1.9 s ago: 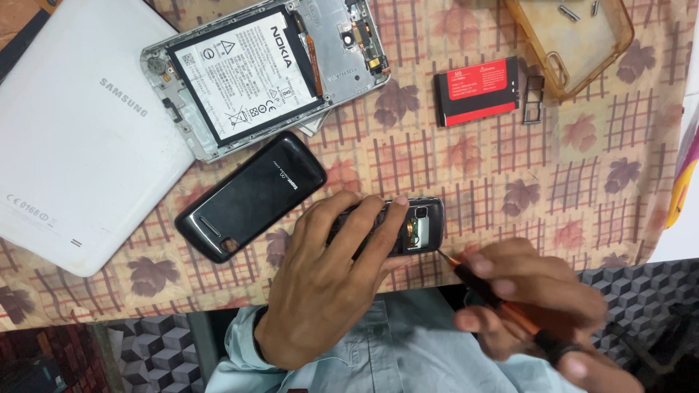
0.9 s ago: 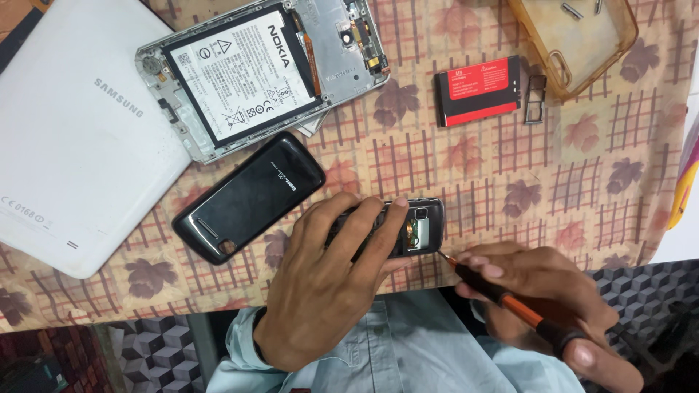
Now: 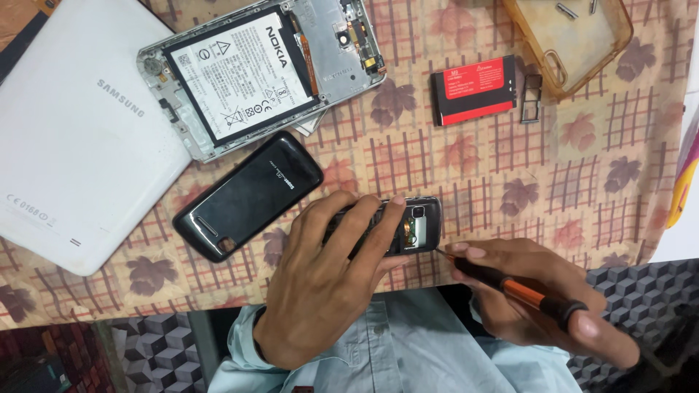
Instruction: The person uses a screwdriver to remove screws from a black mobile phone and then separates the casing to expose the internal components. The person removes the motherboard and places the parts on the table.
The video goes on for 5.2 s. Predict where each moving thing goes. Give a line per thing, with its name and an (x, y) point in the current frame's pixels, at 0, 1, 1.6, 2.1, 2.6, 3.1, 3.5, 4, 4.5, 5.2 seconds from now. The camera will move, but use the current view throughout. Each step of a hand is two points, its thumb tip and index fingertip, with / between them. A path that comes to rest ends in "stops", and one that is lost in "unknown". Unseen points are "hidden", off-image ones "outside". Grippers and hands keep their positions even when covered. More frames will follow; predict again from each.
black mobile phone: (379, 227) (379, 227) (379, 230) (383, 235) (385, 242) (383, 241) (388, 257) stops
orange and black screwdriver: (513, 289) (513, 309) (522, 309) (537, 317) (561, 311) (566, 308) (572, 311) (410, 219) (379, 223) outside
left hand: (399, 264)/(395, 205) (401, 262)/(396, 202) (376, 273)/(370, 217) (380, 280)/(354, 220) (372, 286)/(355, 226) (369, 292)/(346, 221) (379, 307)/(360, 231) (376, 298)/(360, 236) (374, 295)/(357, 246) (374, 299)/(355, 234)
right hand: (470, 281)/(492, 253) (529, 327)/(483, 277) (483, 308)/(499, 267) (486, 282)/(498, 265) (515, 292)/(521, 268) (523, 284)/(530, 264) (520, 286)/(535, 263) (443, 217)/(409, 214) (389, 217)/(382, 205) outside

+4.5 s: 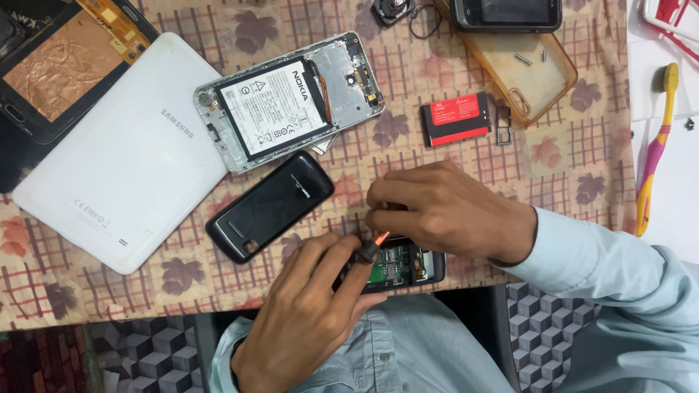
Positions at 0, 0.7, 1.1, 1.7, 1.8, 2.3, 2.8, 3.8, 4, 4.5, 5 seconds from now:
black mobile phone: (390, 266) (389, 264) (389, 265) (393, 258) (395, 257) (396, 260) (396, 275) (422, 264) (423, 275) (400, 218) (400, 217)
orange and black screwdriver: (381, 238) (575, 50) (624, 49) (573, 286) (566, 276) (568, 283) (577, 333) (571, 284) (566, 279) (542, 276) (522, 301)
left hand: (379, 302)/(364, 258) (378, 304)/(362, 245) (379, 304)/(360, 246) (379, 298)/(368, 238) (382, 299)/(377, 237) (393, 295)/(395, 238) (383, 272)/(393, 258) (443, 301)/(437, 219) (447, 331)/(443, 238) (385, 271)/(444, 233) (388, 252)/(434, 210)
right hand: (389, 234)/(383, 223) (545, 59)/(557, 44) (586, 59)/(614, 51) (543, 291)/(579, 255) (539, 276)/(595, 243) (551, 292)/(635, 289) (563, 334)/(564, 294) (547, 300)/(567, 267) (547, 299)/(600, 277) (523, 291)/(603, 268) (551, 309)/(489, 281)

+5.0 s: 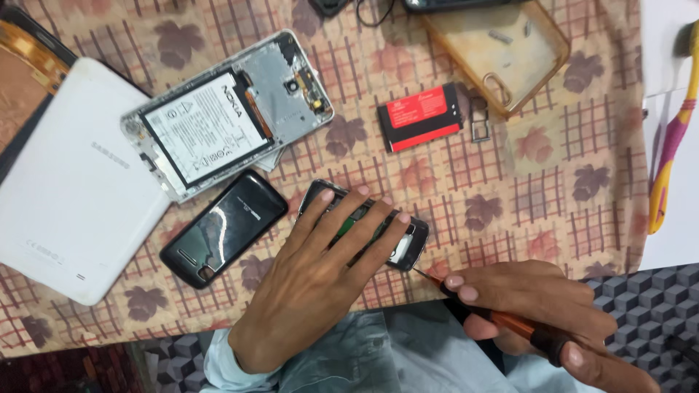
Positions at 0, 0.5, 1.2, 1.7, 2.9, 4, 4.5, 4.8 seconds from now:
black mobile phone: (363, 225) (361, 223) (366, 240) (388, 255) (363, 230) (360, 250) (350, 249) (344, 250)
orange and black screwdriver: (494, 317) (481, 322) (565, 326) (555, 280) (558, 284) (558, 284) (524, 309) (479, 320)
left hand: (354, 262)/(397, 216) (358, 260)/(396, 217) (377, 235)/(380, 201) (391, 266)/(415, 219) (360, 250)/(399, 207) (351, 252)/(384, 215) (380, 263)/(376, 209) (376, 286)/(386, 230)
right hand: (521, 329)/(462, 292) (541, 346)/(469, 300) (569, 335)/(554, 288) (594, 297)/(522, 243) (537, 270)/(536, 243) (537, 278)/(543, 256) (484, 316)/(497, 276) (457, 342)/(468, 299)

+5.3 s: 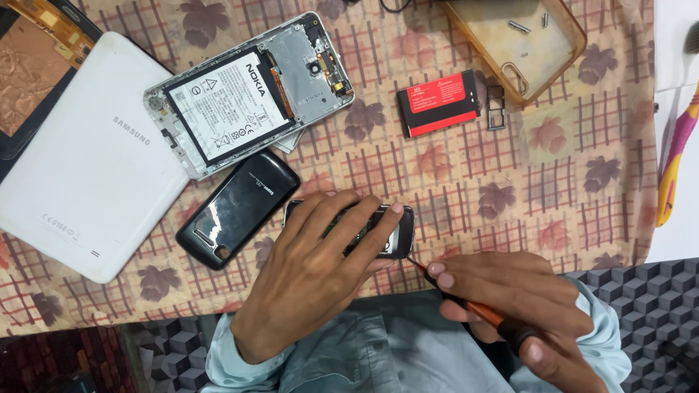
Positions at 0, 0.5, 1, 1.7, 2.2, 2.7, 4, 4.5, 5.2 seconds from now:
black mobile phone: (349, 228) (347, 229) (348, 230) (344, 231) (344, 231) (351, 230) (355, 269) (343, 284) (343, 291)
orange and black screwdriver: (472, 307) (460, 310) (425, 321) (438, 306) (456, 299) (499, 193) (477, 377) stops
left hand: (377, 263)/(391, 211) (369, 253)/(389, 207) (361, 254)/(387, 210) (379, 303)/(398, 276) (364, 302)/(373, 283) (336, 269)/(349, 243) (342, 286)/(342, 263) (340, 298)/(283, 246) (312, 296)/(295, 230)
right hand: (472, 312)/(460, 281) (491, 337)/(428, 270) (445, 362)/(405, 287) (475, 350)/(417, 285) (427, 289)/(501, 298) (487, 193)/(506, 163) (338, 327)/(359, 224) (353, 313)/(339, 237) (353, 303)/(333, 241)

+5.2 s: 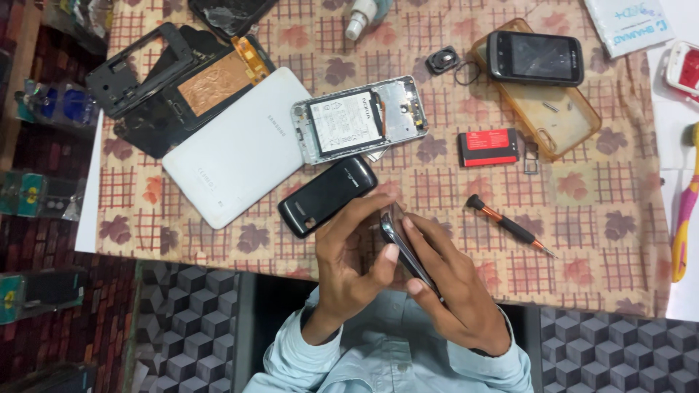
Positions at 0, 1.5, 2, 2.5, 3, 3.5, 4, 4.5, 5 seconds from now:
black mobile phone: (411, 251) (477, 264) (472, 260) (469, 251) (454, 247) (446, 244) (428, 247) (426, 254) (422, 255)
left hand: (391, 246)/(390, 198) (407, 266)/(411, 252) (408, 273)/(411, 250) (405, 267)/(409, 239) (398, 263)/(417, 212) (391, 261)/(412, 215) (388, 256)/(403, 215) (390, 256)/(411, 213) (389, 253)/(403, 204)
right hand: (410, 280)/(406, 222) (511, 248)/(503, 242) (513, 236)/(498, 241) (513, 220)/(493, 229) (501, 221)/(483, 201) (488, 227)/(473, 203) (424, 257)/(428, 213) (400, 273)/(416, 221) (393, 280)/(416, 231)

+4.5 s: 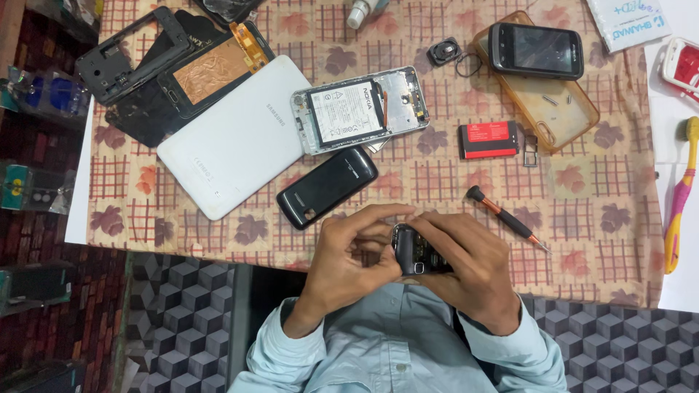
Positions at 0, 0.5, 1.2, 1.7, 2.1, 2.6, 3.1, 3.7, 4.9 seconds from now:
black mobile phone: (426, 250) (422, 250) (440, 269) (450, 260) (459, 268) (458, 256) (456, 250) (443, 240) (445, 230)
left hand: (389, 253)/(410, 210) (388, 250)/(403, 200) (423, 285)/(427, 227) (450, 296)/(430, 225) (465, 301)/(432, 232) (449, 296)/(434, 216) (453, 293)/(443, 204) (444, 282)/(431, 203) (443, 271)/(427, 193)
right hand: (399, 270)/(415, 217) (393, 277)/(416, 226) (425, 305)/(444, 233) (473, 294)/(443, 227) (494, 295)/(448, 234) (482, 288)/(458, 221) (473, 270)/(458, 213) (433, 287)/(451, 207) (448, 270)/(455, 195)

